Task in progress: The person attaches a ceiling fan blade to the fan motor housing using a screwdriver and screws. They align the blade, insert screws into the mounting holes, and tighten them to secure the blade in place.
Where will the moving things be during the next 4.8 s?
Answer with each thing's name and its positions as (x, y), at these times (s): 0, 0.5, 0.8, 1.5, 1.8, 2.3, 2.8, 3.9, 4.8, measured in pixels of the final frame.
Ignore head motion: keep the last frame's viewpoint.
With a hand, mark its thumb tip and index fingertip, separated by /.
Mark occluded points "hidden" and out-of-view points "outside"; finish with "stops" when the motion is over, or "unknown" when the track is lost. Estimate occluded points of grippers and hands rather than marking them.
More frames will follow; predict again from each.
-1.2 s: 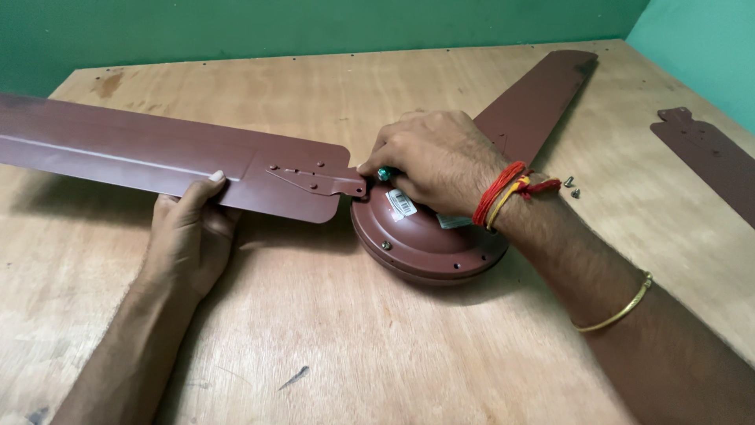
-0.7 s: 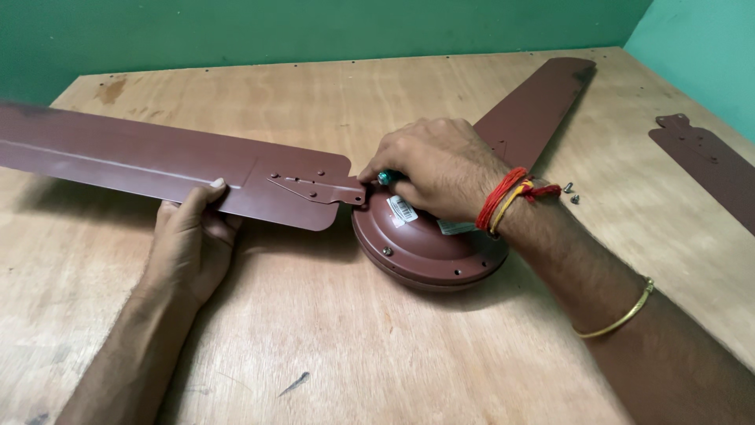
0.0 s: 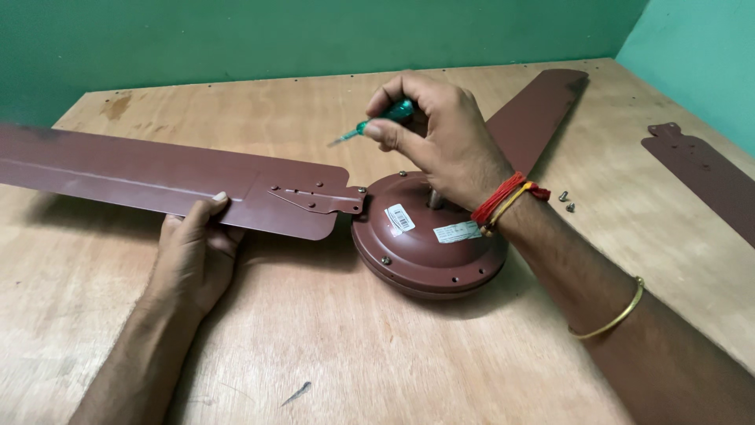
maroon fan blade: (177, 181) (175, 179) (173, 178) (177, 175) (180, 174) (180, 178) (194, 179) stops
green-handled screwdriver: (375, 123) (380, 123) (379, 128) (375, 132) (374, 136) (375, 138) (371, 136) stops
right hand: (365, 127)/(377, 112) (376, 136)/(378, 111) (376, 139)/(378, 119) (374, 144)/(374, 124) (373, 145)/(375, 128) (373, 146)/(374, 128) (370, 137)/(352, 85) (360, 135)/(367, 105) (362, 139)/(350, 100)

